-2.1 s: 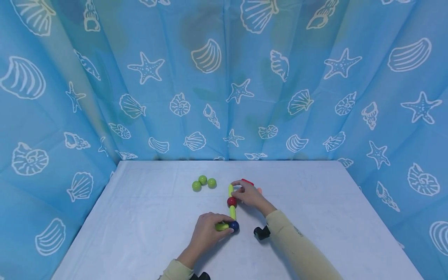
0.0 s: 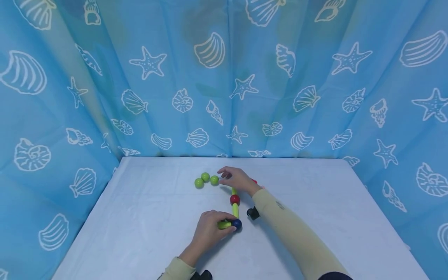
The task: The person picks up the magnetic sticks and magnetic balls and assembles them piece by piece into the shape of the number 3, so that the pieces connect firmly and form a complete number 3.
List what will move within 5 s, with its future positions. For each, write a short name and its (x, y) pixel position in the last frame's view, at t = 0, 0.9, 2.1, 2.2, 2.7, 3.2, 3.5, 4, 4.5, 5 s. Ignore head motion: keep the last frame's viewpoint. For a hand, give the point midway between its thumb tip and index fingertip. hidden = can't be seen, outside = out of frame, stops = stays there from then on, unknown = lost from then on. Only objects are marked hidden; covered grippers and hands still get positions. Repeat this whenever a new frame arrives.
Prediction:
green magnetic ball: (215, 180) (216, 180) (234, 178) stops
red magnetic stick: (253, 181) (253, 181) (253, 181) (253, 181) (253, 181) (253, 181) (253, 181) (253, 181) (249, 181) (247, 188)
right hand: (222, 176) (219, 178) (236, 175) (237, 176) (237, 176) (237, 176) (238, 176) (247, 177) (252, 180) (250, 187)

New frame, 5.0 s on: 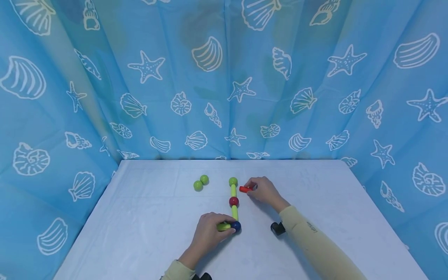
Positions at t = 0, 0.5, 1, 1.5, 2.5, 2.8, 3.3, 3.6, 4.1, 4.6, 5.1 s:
red magnetic stick: (246, 190) (247, 189) (239, 179) (224, 177) (222, 181) stops
right hand: (249, 189) (250, 188) (244, 178) (229, 177) (227, 179) (226, 180) (227, 180) (231, 178) (235, 178) stops

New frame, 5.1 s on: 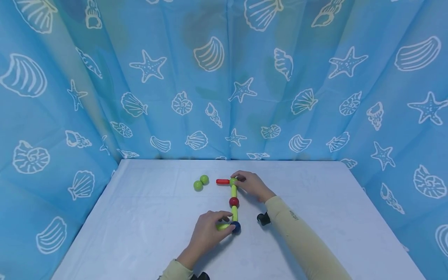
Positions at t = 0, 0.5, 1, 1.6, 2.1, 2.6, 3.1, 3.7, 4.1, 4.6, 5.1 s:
left hand: (237, 217) (218, 195) (209, 177) (211, 178) (214, 179) stops
right hand: (235, 179) (236, 179) (236, 179) (236, 179) (236, 179) (237, 179) (236, 179) (238, 178) (247, 179) (262, 186) (262, 191)

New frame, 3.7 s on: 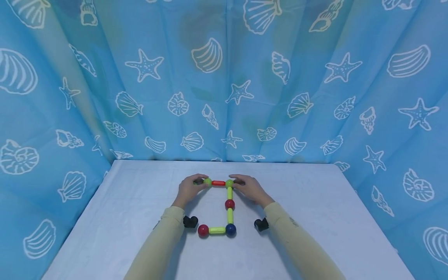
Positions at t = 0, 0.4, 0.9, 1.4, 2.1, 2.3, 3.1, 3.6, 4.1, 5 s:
peach magnetic stick: hidden hidden (257, 199) (256, 196) (250, 201) (250, 202) (250, 202) (238, 196) (219, 199) (217, 204)
right hand: (234, 180) (243, 181) (257, 188) (258, 193) (253, 199) (252, 200) (251, 199) (239, 193) (221, 197) (220, 201)

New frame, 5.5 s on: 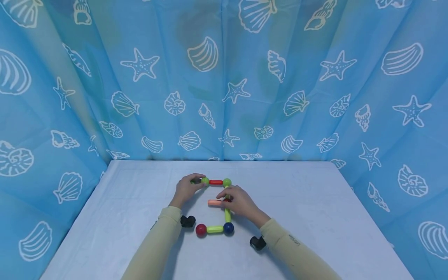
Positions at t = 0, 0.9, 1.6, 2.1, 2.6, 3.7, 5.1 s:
green magnetic ball: (193, 183) (193, 183) (193, 183) (190, 188) (186, 189) (194, 195) (203, 204)
left hand: (210, 179) (210, 179) (207, 178) (197, 181) (193, 186) (200, 193) (207, 200)

